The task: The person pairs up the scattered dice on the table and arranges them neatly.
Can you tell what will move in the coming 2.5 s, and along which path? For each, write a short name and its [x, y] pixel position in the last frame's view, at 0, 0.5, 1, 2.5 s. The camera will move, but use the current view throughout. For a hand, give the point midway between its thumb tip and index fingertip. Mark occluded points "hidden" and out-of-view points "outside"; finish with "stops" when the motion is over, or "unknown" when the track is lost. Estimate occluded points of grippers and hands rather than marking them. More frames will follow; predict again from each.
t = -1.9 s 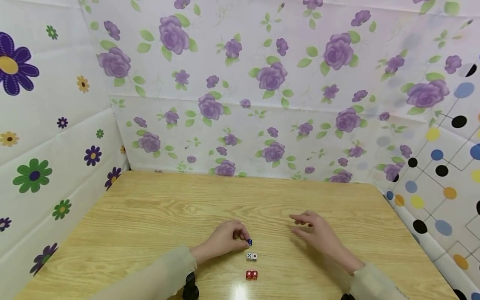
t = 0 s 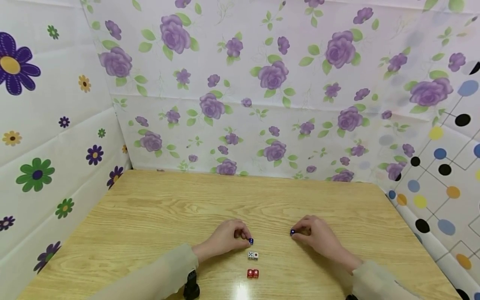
small blue die: [293, 232] [269, 240] [259, 241] hidden
right hand: [287, 231] [265, 239] [255, 240] unknown

